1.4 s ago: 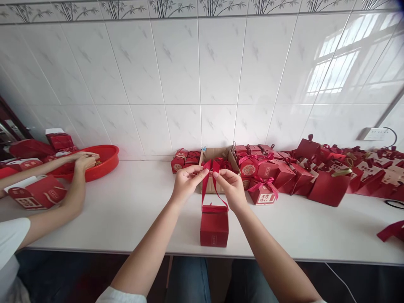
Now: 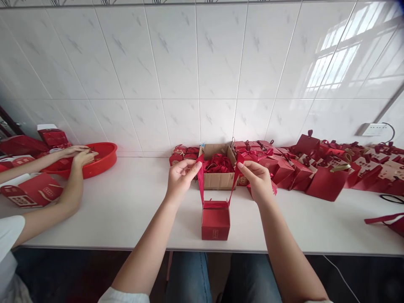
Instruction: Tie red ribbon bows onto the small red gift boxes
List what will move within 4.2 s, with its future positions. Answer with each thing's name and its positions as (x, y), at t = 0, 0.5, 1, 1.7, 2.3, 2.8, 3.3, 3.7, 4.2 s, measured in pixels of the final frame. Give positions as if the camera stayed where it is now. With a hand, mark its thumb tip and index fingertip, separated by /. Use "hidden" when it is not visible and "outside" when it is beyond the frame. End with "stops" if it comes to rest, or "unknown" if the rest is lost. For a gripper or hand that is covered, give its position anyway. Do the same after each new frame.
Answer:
red satin ribbon: (201, 181) (206, 180) (212, 179) (218, 178) (218, 175) (219, 176) (217, 177) (223, 181) (221, 202)
left hand: (201, 165)/(200, 168) (205, 165)/(203, 165) (218, 166)/(213, 165) (227, 168)/(221, 167) (225, 166)/(219, 169) (218, 173)/(221, 178) (216, 172)/(217, 179) (201, 191)/(205, 178) (187, 224)/(190, 217)
right hand: (239, 165)/(239, 168) (243, 164)/(243, 167) (230, 164)/(229, 164) (228, 166)/(227, 168) (228, 166)/(225, 165) (226, 176)/(223, 179) (227, 179)/(220, 177) (248, 180)/(246, 182) (256, 215)/(256, 221)

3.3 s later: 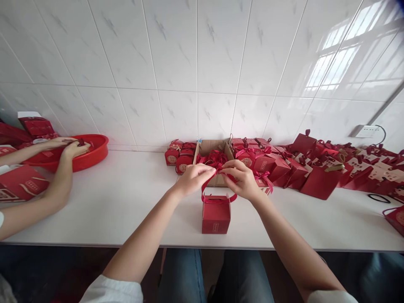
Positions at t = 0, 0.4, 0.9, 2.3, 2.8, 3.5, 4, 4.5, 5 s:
red satin ribbon: (215, 174) (221, 179) (217, 199) (218, 206) (218, 208) stops
left hand: (214, 170)/(215, 176) (198, 188)/(202, 175) (182, 222)/(185, 214) (210, 204)/(207, 195) (212, 207)/(208, 211) (215, 209)/(211, 205) (215, 211)/(209, 205) (214, 210)/(213, 202) (208, 204)/(207, 215)
right hand: (225, 177)/(218, 175) (246, 178)/(244, 180) (252, 212)/(252, 218) (232, 201)/(227, 197) (228, 202)/(232, 210) (225, 201)/(236, 210) (226, 199)/(236, 210) (231, 203)/(240, 213) (233, 204)/(242, 214)

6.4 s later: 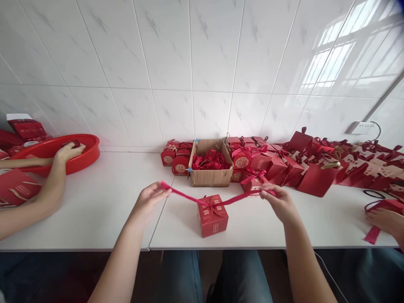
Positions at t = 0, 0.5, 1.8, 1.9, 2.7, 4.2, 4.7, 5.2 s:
red satin ribbon: (211, 205) (215, 191) (211, 206) stops
left hand: (171, 191)/(168, 190) (213, 172)/(209, 171) (216, 206)/(209, 212) (214, 207)/(207, 212) (211, 208)/(204, 214) (204, 203)/(201, 210) (204, 206)/(199, 214) (207, 209)/(203, 212)
right hand: (261, 193)/(264, 193) (227, 163)/(235, 156) (205, 229)/(202, 207) (205, 229)/(201, 205) (206, 228)/(203, 202) (226, 205)/(233, 215) (228, 205)/(235, 215) (219, 206)/(226, 216)

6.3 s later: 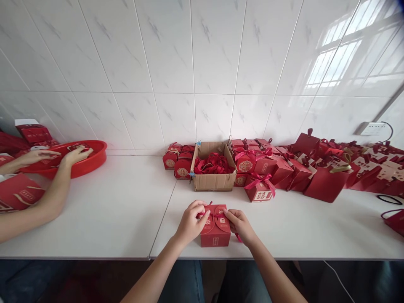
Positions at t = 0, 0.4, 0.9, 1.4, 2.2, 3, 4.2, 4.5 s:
red satin ribbon: (215, 217) (216, 218) (218, 217) (218, 217) (219, 216) (214, 215) (213, 207) (213, 206)
left hand: (207, 211)/(202, 221) (206, 211)/(200, 221) (192, 217)/(193, 218) (198, 203)/(209, 209) (207, 192)/(205, 184) (206, 186)/(205, 187) (206, 190)/(206, 175) (207, 190)/(206, 174)
right hand: (224, 209)/(233, 221) (227, 210)/(236, 223) (244, 217)/(243, 226) (239, 223)/(233, 233) (251, 199)/(246, 192) (229, 237)/(230, 247) (233, 181)/(233, 180) (229, 177)/(228, 177)

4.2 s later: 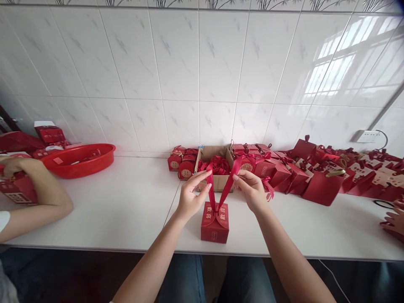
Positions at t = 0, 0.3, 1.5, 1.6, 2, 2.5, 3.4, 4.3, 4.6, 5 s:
red satin ribbon: (217, 200) (217, 200) (215, 212) (215, 213) (213, 215) (215, 213) (215, 210) (216, 212) stops
left hand: (210, 185)/(211, 172) (212, 186)/(210, 171) (215, 220)/(207, 214) (215, 219)/(205, 216) (209, 212)/(201, 218) (209, 209)/(200, 214) (215, 215)/(207, 214) (215, 214)/(209, 215) (214, 216)/(200, 219) (211, 214)/(204, 212)
right hand: (234, 177)/(234, 177) (231, 174)/(230, 174) (216, 222)/(215, 205) (217, 221)/(215, 205) (217, 220)/(216, 206) (230, 209)/(229, 208) (219, 207)/(221, 212) (229, 210)/(232, 219) (229, 213)/(233, 222) (232, 221)/(231, 217)

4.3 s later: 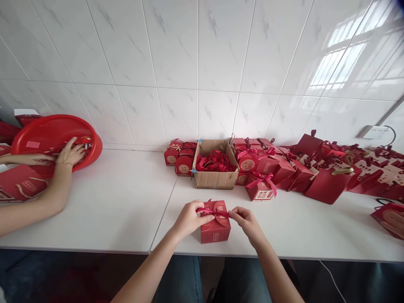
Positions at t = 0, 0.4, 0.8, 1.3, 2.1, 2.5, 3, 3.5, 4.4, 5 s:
red satin ribbon: (215, 213) (214, 215) (214, 214) (214, 214) (216, 210) (217, 208) (217, 208) (218, 205) (217, 202) (216, 212)
left hand: (215, 215)/(208, 216) (213, 217)/(198, 220) (210, 216)/(203, 212) (194, 213)/(200, 215) (200, 185)/(200, 187) (208, 186)/(204, 187) (209, 184)/(209, 180) (213, 174)/(215, 167) (211, 181)/(212, 163) (196, 208)/(197, 200)
right hand: (229, 210)/(232, 219) (230, 213)/(233, 222) (233, 223)/(231, 218) (236, 230)/(231, 235) (238, 186)/(242, 187) (237, 175)/(242, 177) (236, 174)/(238, 176) (235, 168)/(236, 173) (239, 168)/(239, 174) (243, 202)/(242, 197)

